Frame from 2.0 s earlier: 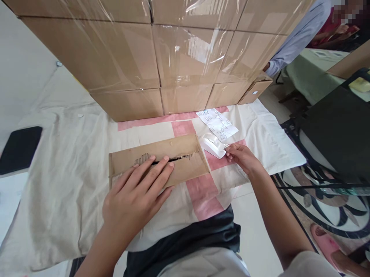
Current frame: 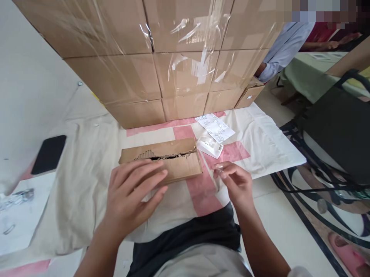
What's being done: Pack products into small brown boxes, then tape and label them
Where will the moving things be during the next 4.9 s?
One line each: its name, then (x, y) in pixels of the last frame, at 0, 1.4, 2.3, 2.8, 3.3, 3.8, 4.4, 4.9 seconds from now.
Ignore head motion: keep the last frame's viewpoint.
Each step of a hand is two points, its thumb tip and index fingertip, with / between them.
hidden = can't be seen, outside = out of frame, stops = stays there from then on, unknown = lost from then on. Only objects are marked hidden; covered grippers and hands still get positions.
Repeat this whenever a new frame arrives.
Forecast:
strip of clear tape: (217, 172) hidden (163, 204) (120, 168) (126, 164) (123, 162) (126, 165) (122, 161)
left hand: (163, 182)/(168, 175) (159, 202)/(164, 207) (143, 208)/(148, 211) (119, 178)/(112, 183) (123, 166)/(119, 165) (126, 162)/(125, 159) (134, 152)/(132, 145) (152, 133)/(152, 137)
right hand: (220, 173)/(222, 178) (170, 208)/(168, 215) (173, 197)/(172, 196) (151, 171)/(150, 149) (152, 170)/(151, 150) stops

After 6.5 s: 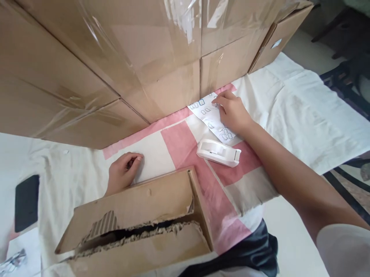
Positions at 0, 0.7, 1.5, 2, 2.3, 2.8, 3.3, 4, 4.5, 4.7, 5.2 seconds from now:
small brown box with torn flaps: (139, 227) (139, 227) (139, 227) (139, 227) (139, 227) (139, 227) (142, 232) (141, 239) (140, 239) (140, 240) (140, 234)
small white label sticker: hidden hidden (211, 185) (208, 196) (208, 199) (206, 197) (202, 206) (201, 211) (199, 214) (200, 215) (201, 205)
right hand: (222, 107)/(211, 106) (222, 104)/(213, 104) (219, 188)/(181, 158) (212, 197)/(173, 159) (210, 200)/(172, 160) (209, 200)/(172, 164) (201, 204)/(168, 174) (195, 210)/(179, 192) (193, 197)/(178, 189) (196, 204)/(178, 187) (204, 211)/(200, 196)

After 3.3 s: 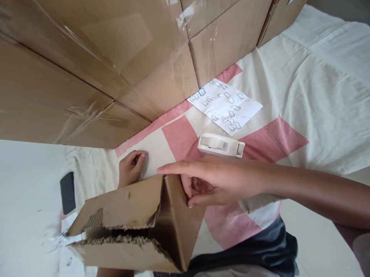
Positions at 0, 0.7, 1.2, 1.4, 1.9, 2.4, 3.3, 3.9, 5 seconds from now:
small white label sticker: (191, 205) (194, 210) (193, 212) (194, 213) (194, 203) (199, 195) (196, 200) (197, 211) (199, 207)
right hand: (193, 202)/(155, 173) (188, 208)/(171, 190) (188, 195)/(172, 186) (190, 202)/(172, 185) (199, 209)/(192, 195) (207, 197)/(204, 199) (205, 206)/(198, 209) (209, 228)/(198, 225) (206, 214)/(201, 215)

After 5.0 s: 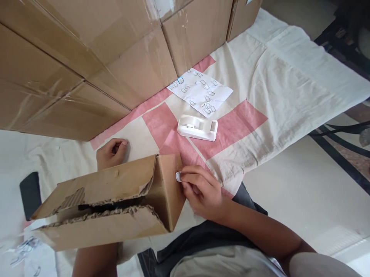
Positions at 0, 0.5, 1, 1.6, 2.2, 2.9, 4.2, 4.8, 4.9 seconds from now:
small brown box with torn flaps: (111, 204) (111, 204) (111, 204) (111, 204) (111, 204) (111, 204) (97, 222) outside (45, 265)
small white label sticker: (178, 177) (178, 178) (178, 185) hidden hidden hidden hidden hidden hidden
left hand: (125, 143)/(126, 143) (126, 143)/(127, 143) (126, 143)/(127, 143) (126, 143)/(128, 143) (127, 144)/(128, 143) (127, 144)/(129, 144) (126, 144)/(131, 145) (2, 225)/(40, 201) (20, 242)/(38, 220)
right hand: (186, 184)/(179, 182) (185, 185)/(178, 183) (190, 194)/(178, 194) (191, 198)/(176, 197) (188, 192)/(173, 186) (189, 200)/(173, 192) (190, 219)/(183, 178) (146, 242)/(131, 205) (145, 234)/(126, 207)

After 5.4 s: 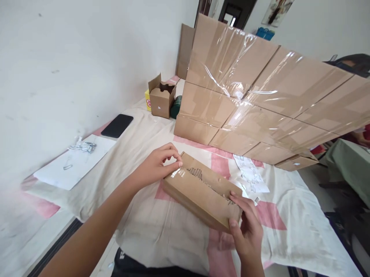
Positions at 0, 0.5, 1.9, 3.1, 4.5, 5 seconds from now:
small brown box with torn flaps: (202, 192) (202, 192) (199, 190) (195, 188) (205, 203) outside
left hand: (182, 162)/(180, 167) (182, 164)/(181, 156) (183, 161)/(171, 164) unknown
right hand: (231, 215)/(230, 199) (229, 215)/(224, 202) (212, 181)/(200, 170) (209, 183)/(198, 171) (225, 273)/(241, 228) outside

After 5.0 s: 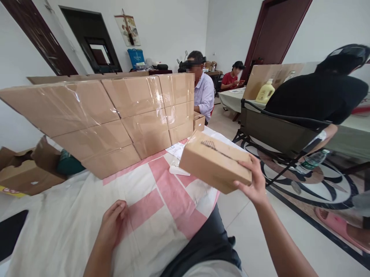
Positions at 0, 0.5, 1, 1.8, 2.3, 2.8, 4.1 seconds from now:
small brown box with torn flaps: (216, 162) (217, 139) (210, 132) stops
left hand: (126, 202)/(123, 211) (128, 201)/(125, 209) (135, 203)/(133, 209) (141, 206)/(139, 213) stops
right hand: (233, 180)/(237, 164) (217, 145)/(223, 139) (209, 137)/(216, 132) (208, 136)/(215, 131) (209, 137)/(216, 132) (210, 138)/(218, 132) (212, 136)/(218, 129)

